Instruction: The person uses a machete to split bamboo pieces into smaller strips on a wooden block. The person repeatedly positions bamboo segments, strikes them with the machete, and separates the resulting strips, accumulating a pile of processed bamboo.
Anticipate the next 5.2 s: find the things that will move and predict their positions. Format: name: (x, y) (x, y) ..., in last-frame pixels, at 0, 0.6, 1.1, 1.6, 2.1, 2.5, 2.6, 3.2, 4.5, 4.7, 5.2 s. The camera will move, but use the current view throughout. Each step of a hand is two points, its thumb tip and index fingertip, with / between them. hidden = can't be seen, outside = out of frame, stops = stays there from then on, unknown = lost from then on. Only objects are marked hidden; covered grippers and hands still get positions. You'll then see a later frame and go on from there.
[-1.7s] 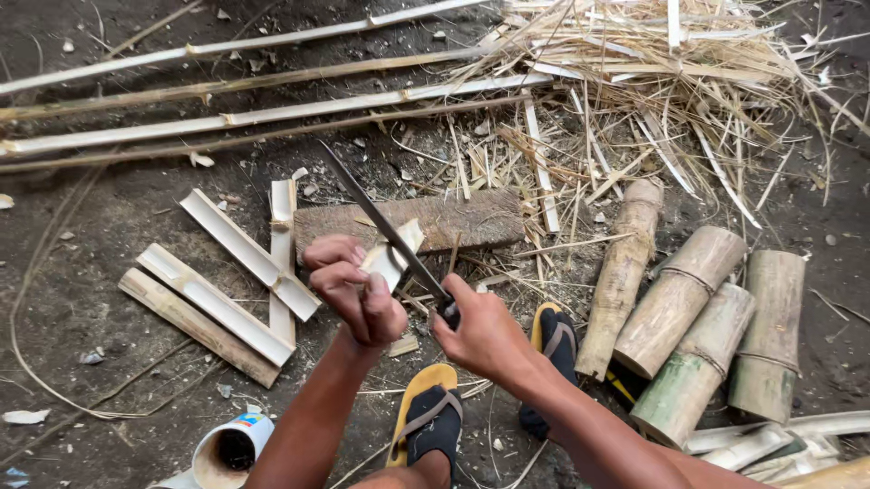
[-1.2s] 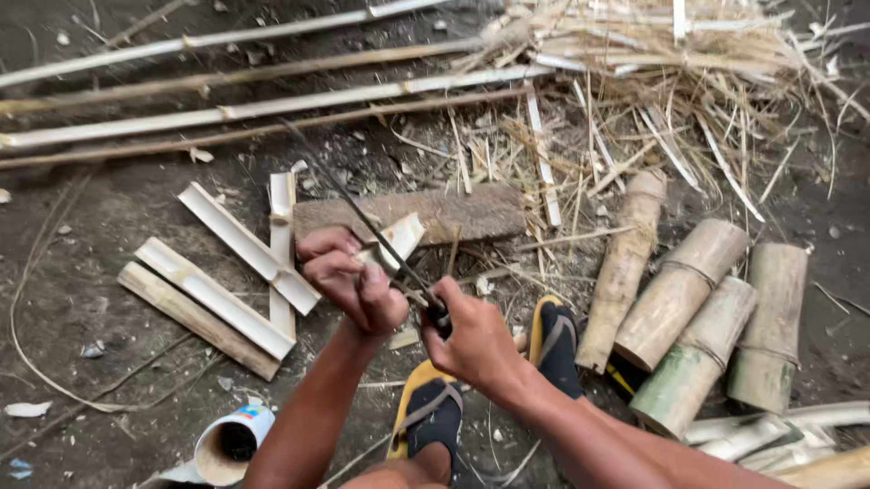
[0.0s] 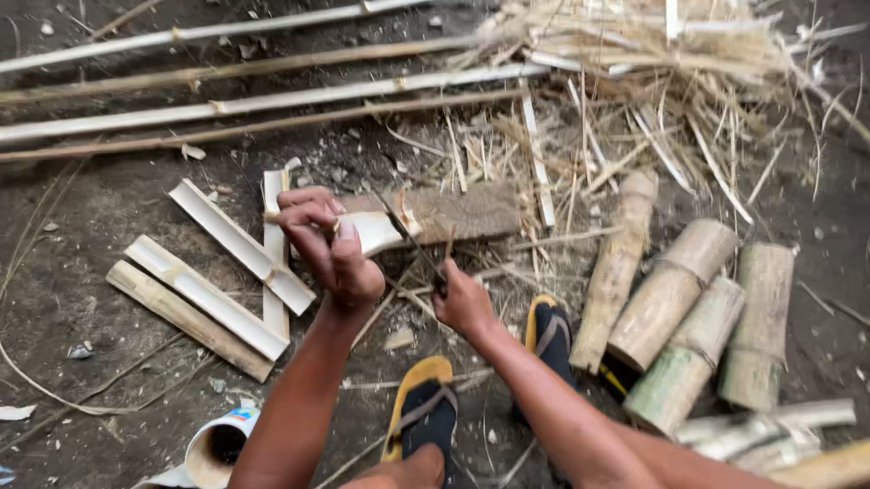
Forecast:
machete with dark blade: (408, 236) (428, 225) (430, 221) (406, 193) (411, 209) (417, 230) (384, 212) (419, 226) (367, 237) (389, 226) (381, 256)
split bamboo piece with greenish skin: (362, 232) (382, 256) (405, 259) (400, 257) (393, 265) (397, 267) (391, 257) (378, 243) (384, 233) (364, 237) (359, 235)
left hand: (347, 226)/(330, 218) (387, 266)/(363, 266) (413, 280)/(382, 275) (406, 267)/(378, 266) (397, 272)/(365, 275) (399, 280)/(375, 278) (393, 278)/(370, 271) (351, 235)/(336, 255) (347, 239)/(334, 261) (323, 233)/(312, 266) (305, 230)/(296, 265)
right hand: (437, 285)/(447, 268) (459, 299)/(470, 282) (460, 307)/(471, 291) (455, 318)/(470, 305) (465, 320)/(474, 304) (451, 302)/(460, 286) (446, 313)/(455, 294) (445, 273)/(455, 257) (413, 331)/(412, 274) (414, 311)/(412, 256) (417, 319)/(407, 267)

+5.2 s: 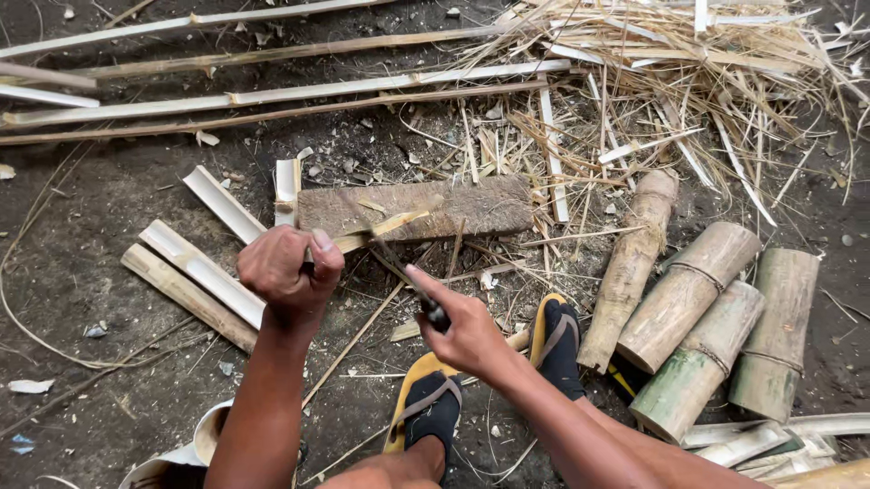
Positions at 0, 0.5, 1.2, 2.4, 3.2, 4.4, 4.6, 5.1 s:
machete with dark blade: (389, 255) (435, 237) (358, 239) (432, 215) (396, 216) (418, 230) (376, 222) (408, 225)
split bamboo piece with greenish skin: (367, 235) (354, 238) (357, 226) (378, 226) (361, 220) (344, 215) (358, 219) (339, 218)
left hand: (315, 229)/(305, 262) (305, 236)/(303, 261) (288, 206)/(299, 237) (391, 234)/(367, 222) (362, 221)/(336, 217) (317, 212)/(300, 210) (343, 232)/(322, 218) (299, 212)/(286, 208)
right hand: (423, 319)/(414, 267) (450, 303)/(449, 264) (419, 320)/(407, 269) (442, 315)/(452, 290) (421, 310)/(430, 296) (438, 295)/(446, 286) (413, 312)/(424, 293) (432, 290)/(441, 275)

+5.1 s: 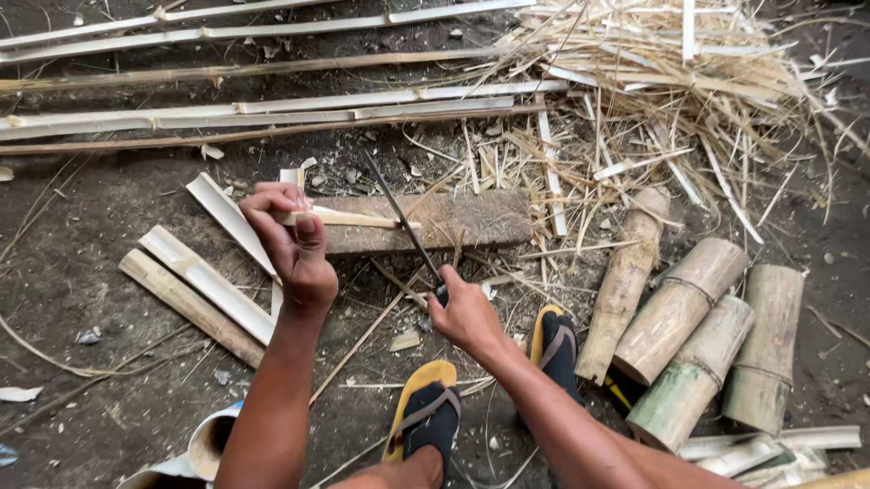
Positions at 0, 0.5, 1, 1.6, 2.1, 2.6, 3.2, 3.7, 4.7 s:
machete with dark blade: (408, 225) (416, 228) (436, 231) (476, 251) (405, 238) (435, 232) (407, 243) (460, 239) (411, 219)
split bamboo piece with greenish skin: (343, 217) (340, 207) (359, 229) (380, 168) (389, 225) (373, 222) (373, 227) (386, 235) (404, 245)
left hand: (304, 212)/(290, 207) (306, 203)/(291, 201) (272, 211)/(316, 190) (412, 169)/(416, 166) (341, 227)/(349, 233) (303, 216)/(316, 226) (306, 212)/(322, 222) (304, 242)/(341, 266) (357, 232)/(352, 261)
right hand: (431, 291)/(440, 276) (440, 297)/(448, 291) (460, 291)/(469, 283) (477, 312)/(489, 305) (428, 292)/(435, 279) (448, 282)/(460, 268) (440, 300)/(448, 285) (474, 311)/(482, 291) (441, 308)/(448, 293)

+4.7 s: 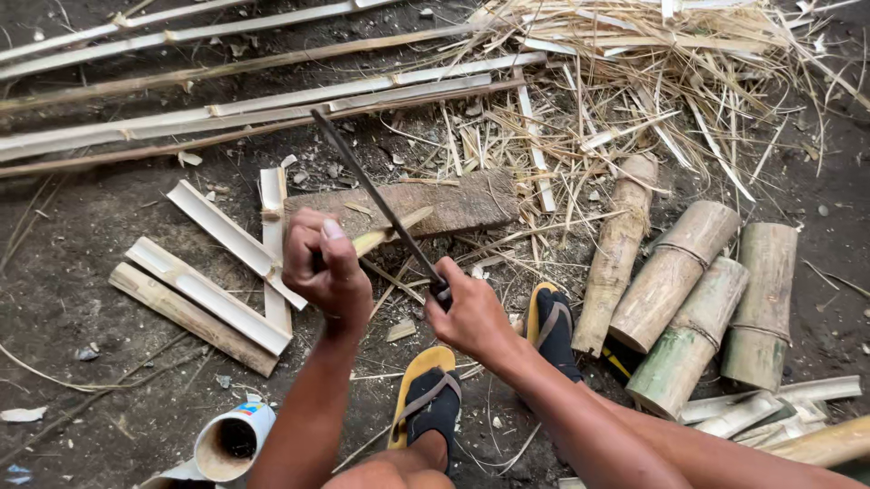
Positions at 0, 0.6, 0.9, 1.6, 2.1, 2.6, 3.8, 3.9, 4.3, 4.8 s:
machete with dark blade: (386, 211) (403, 232) (432, 210) (389, 246) (397, 237) (416, 221) (382, 227) (387, 200) (410, 211) (412, 210)
split bamboo piece with greenish skin: (378, 236) (353, 224) (347, 224) (340, 230) (337, 222) (358, 206) (346, 188) (338, 186) (333, 180) (309, 174)
left hand: (328, 228)/(327, 257) (309, 213)/(316, 240) (275, 207)/(303, 229) (242, 211)/(273, 231) (231, 216)/(266, 241) (254, 187)/(311, 205) (333, 201)/(308, 196) (311, 184)/(292, 185) (307, 166)/(287, 170) (256, 142)/(248, 150)
right hand: (424, 297)/(430, 282) (434, 297)/(438, 285) (459, 271)/(467, 253) (444, 292)/(445, 276) (432, 288)/(433, 271) (431, 279)/(437, 265) (405, 291)/(412, 271) (415, 273)/(421, 265) (431, 266)/(440, 248) (437, 266)/(445, 254)

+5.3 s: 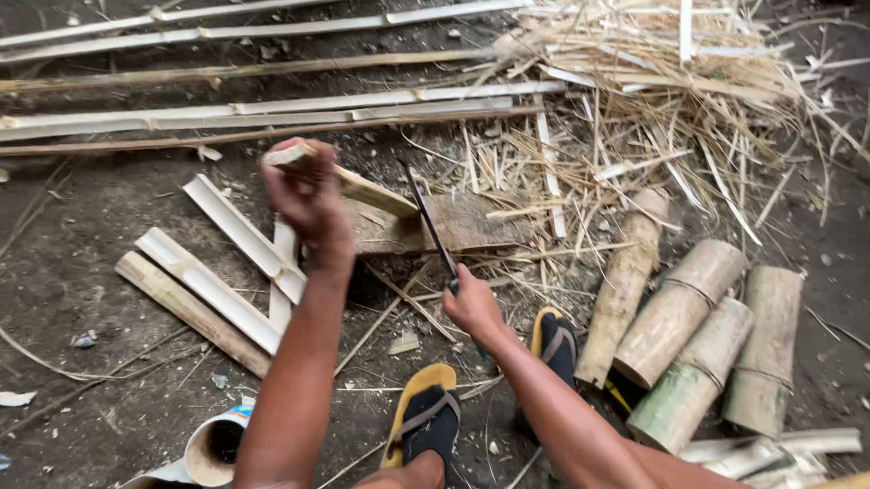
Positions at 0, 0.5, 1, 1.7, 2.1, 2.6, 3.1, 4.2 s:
machete with dark blade: (432, 228) (437, 232) (341, 276) (458, 253) (545, 240) (431, 181) (433, 172) (398, 208)
split bamboo piece with greenish skin: (351, 183) (328, 178) (190, 253) (231, 285) stops
pale hollow split bamboo piece: (247, 239) (247, 239) (247, 239) (309, 146) (391, 133) (428, 201) (426, 210) (419, 207)
left hand: (338, 149)/(317, 144) (376, 165)/(353, 169) (238, 273)/(197, 278) (356, 190)/(347, 176) (415, 135)/(402, 113) (394, 190)/(387, 179) (398, 216)/(383, 206) (379, 194)/(365, 188)
right hand: (450, 288)/(460, 274) (451, 294)/(463, 278) (364, 328)/(377, 319) (456, 297)/(463, 293) (514, 283)/(528, 280) (454, 286)/(468, 265) (452, 299)/(467, 286) (442, 293)/(449, 280)

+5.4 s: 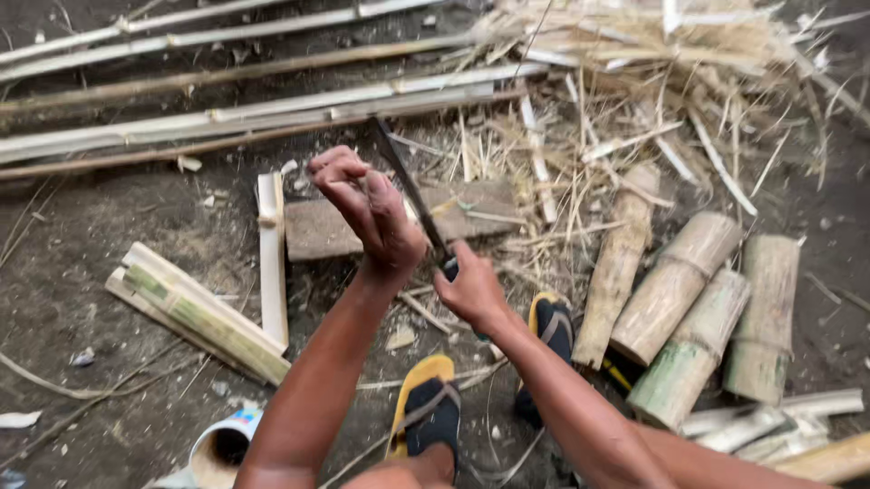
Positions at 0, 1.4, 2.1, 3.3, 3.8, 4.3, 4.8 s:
machete with dark blade: (416, 201) (388, 220) (401, 234) (397, 212) (370, 190) (434, 243) (436, 223)
pale hollow split bamboo piece: (408, 211) (399, 251) (389, 225) (394, 262) (392, 248) (386, 259) (378, 256)
left hand: (368, 179)/(361, 176) (394, 270)/(374, 259) (367, 221)/(350, 203) (401, 283)/(373, 284) (388, 265)/(365, 272) (384, 274)/(364, 267) (360, 269)/(351, 265)
right hand: (432, 268)/(446, 254) (432, 298)/(440, 277) (422, 276)/(430, 261) (455, 309)/(462, 287) (449, 310)/(463, 297) (456, 288)/(460, 276) (467, 279)/(477, 264)

